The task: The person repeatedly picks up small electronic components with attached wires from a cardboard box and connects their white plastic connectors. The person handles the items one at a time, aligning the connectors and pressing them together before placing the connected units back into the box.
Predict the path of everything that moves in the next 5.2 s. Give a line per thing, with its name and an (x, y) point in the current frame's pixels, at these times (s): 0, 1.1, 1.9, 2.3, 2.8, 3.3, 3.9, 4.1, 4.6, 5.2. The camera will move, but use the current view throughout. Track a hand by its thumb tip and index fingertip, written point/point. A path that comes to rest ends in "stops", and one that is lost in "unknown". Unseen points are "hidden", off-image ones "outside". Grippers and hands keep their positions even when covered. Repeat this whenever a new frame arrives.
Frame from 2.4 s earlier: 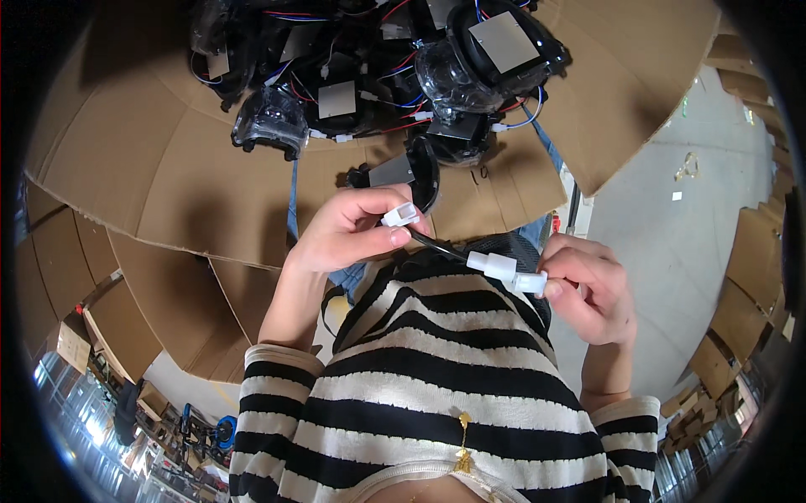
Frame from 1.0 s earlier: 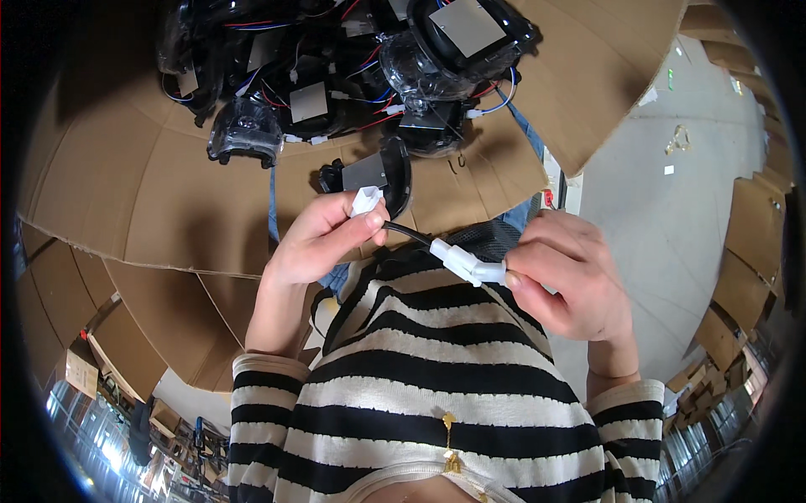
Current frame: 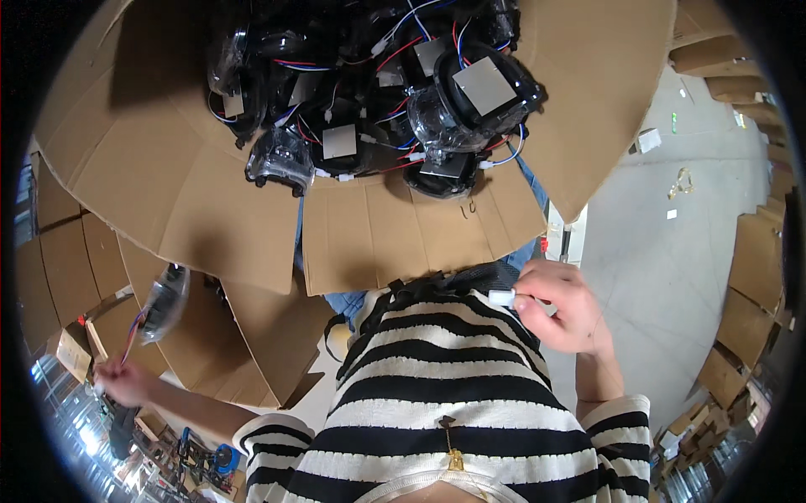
white test plug with lead: (501, 298) (496, 308) (466, 316) (522, 309) (467, 284) (524, 298) (483, 317) (473, 315) (463, 293) (470, 327)
black wired headlamp: (476, 98) (484, 99) (400, 215) (385, 207) (402, 218) (395, 206) (395, 201) (389, 199) (381, 196) (384, 220)
left hand: (99, 366)/(105, 369) (480, 60)/(476, 72) (413, 228)/(433, 216) (405, 262)/(425, 249) (412, 286)/(428, 272) (407, 286)/(423, 277) (405, 300)/(417, 290) (406, 292)/(418, 279) (401, 266)/(409, 253) (311, 312)/(298, 298)
right hand: (520, 303)/(523, 303) (516, 314)/(517, 314) (485, 319)/(488, 317) (529, 304)/(527, 302) (491, 288)/(492, 289) (541, 297)/(541, 303) (494, 319)/(502, 321) (487, 318)/(493, 320) (474, 296)/(478, 305) (486, 336)/(484, 337)

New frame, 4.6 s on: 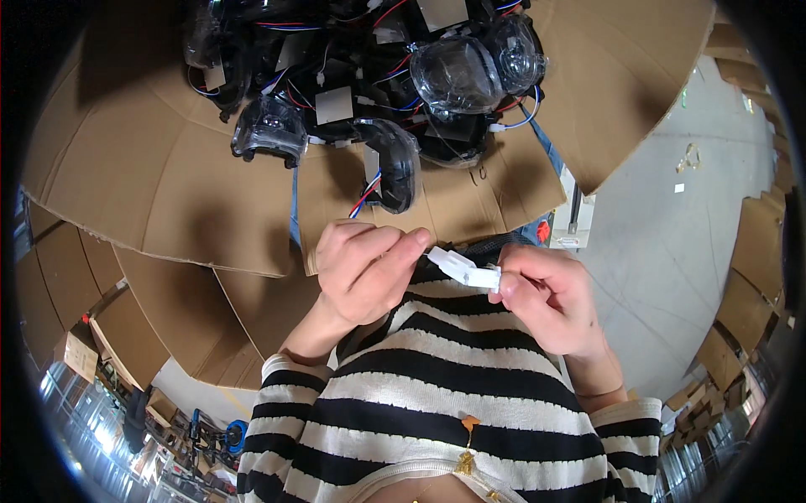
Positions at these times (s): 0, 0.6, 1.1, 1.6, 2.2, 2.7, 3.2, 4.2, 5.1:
white test plug with lead: (486, 279) (494, 320) (578, 401) (576, 405) (610, 391) (625, 386) (639, 362) (546, 330) (490, 273)
black wired headlamp: (387, 166) (392, 195) (177, 315) hidden hidden hidden hidden hidden hidden
black wired headlamp: (442, 14) (442, 14) (442, 14) (442, 14) (442, 14) (446, 9) (440, 10) (448, 199) (415, 179)
left hand: (412, 246)/(423, 234) (312, 307)/(296, 294) (112, 349)/(107, 347) (158, 280)/(158, 271) outside outside/(422, 0) outside (438, 133)/(447, 103) (429, 248)/(445, 232)
right hand: (499, 283)/(502, 293) (512, 330)/(510, 331) (657, 466)/(634, 480) (637, 497)/(616, 500) (668, 481)/(645, 476) (677, 462)/(658, 466) (666, 432)/(677, 411) (560, 324)/(543, 335) (505, 276)/(493, 285)

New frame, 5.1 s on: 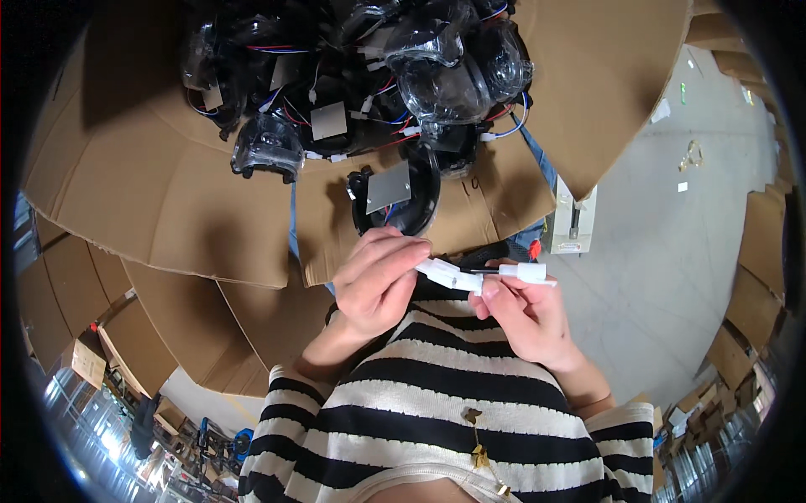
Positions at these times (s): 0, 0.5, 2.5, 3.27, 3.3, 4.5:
white test plug with lead: (470, 283) (505, 272) (478, 305) (498, 287) (502, 284) (463, 285)
black wired headlamp: (397, 194) (402, 193) (196, 289) hidden hidden hidden
black wired headlamp: (428, 34) (428, 34) (428, 34) (460, 19) (462, 17) (372, 183)
left hand: (411, 260)/(423, 245) (413, 258)/(420, 235) (148, 299)/(154, 294) (445, 28)/(445, 1) (434, 26)/outside (381, 146)/(388, 146)
right hand: (484, 286)/(473, 295) (516, 280)/(516, 289) (496, 309)/(499, 307) (515, 292)/(515, 293) (518, 290)/(517, 290) (483, 291)/(484, 288)

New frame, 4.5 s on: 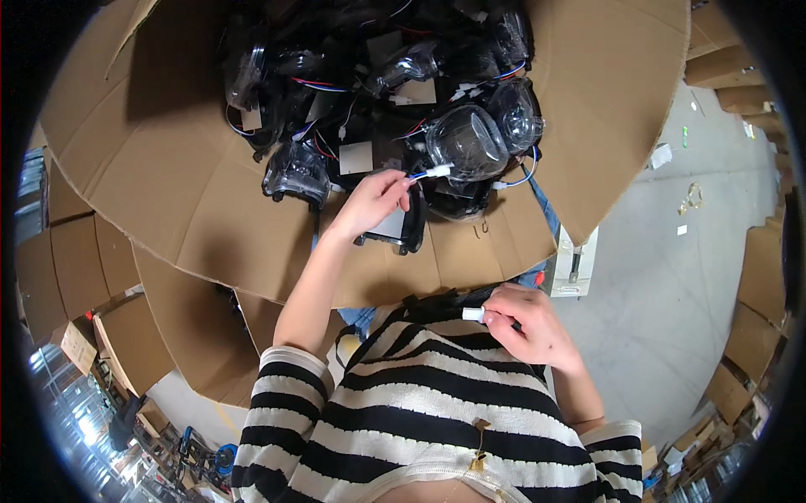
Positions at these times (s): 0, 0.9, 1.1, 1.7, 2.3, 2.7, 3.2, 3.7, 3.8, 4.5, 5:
white test plug with lead: (474, 314) (486, 304) (479, 305) (531, 342) (511, 336) (493, 338) (487, 338) (480, 338) (475, 333) (484, 333) (473, 334)
black wired headlamp: (395, 220) (423, 229) (425, 230) (427, 232) (427, 234) (415, 233) (198, 360) (225, 292) (225, 292) hidden hidden
left hand: (407, 187)/(412, 187) (432, 287)/(450, 275) (435, 291)/(453, 282) (426, 298)/(444, 290) (414, 309)/(426, 305) (409, 321)/(418, 316) (104, 401)/(98, 394) (200, 302)/(194, 296) (294, 269)/(278, 248) (410, 186)/(407, 181) (415, 200)/(408, 195)
right hand: (490, 320)/(491, 317) (497, 312)/(498, 313) (493, 315)/(498, 316) (537, 342)/(543, 341) (523, 341)/(531, 340) (506, 343)/(515, 343) (502, 341)/(504, 337) (494, 340)/(498, 338) (492, 337)/(495, 335) (498, 338)/(500, 333) (489, 341)/(493, 336)

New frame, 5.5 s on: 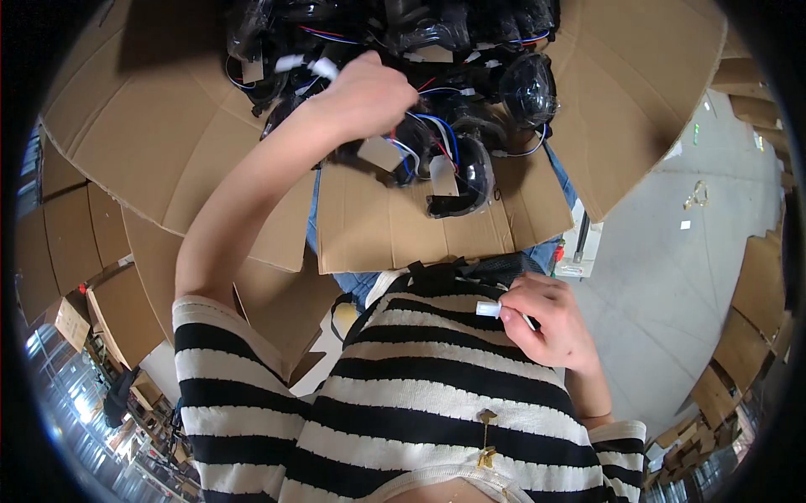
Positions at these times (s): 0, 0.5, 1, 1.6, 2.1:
white test plug with lead: (489, 308) (483, 305) (477, 303) (474, 304) (470, 306)
black wired headlamp: (461, 174) (475, 161) stops
black wired headlamp: (393, 151) (373, 135) stops
left hand: (391, 110)/(394, 102) (365, 132)/(373, 103) (376, 130)/(384, 101) (375, 148)/(393, 130) (385, 139)/(392, 125)
right hand: (506, 315)/(509, 312) (500, 313)/(504, 309) (494, 310)/(501, 308) (491, 311)/(497, 309) (488, 314)/(494, 311)

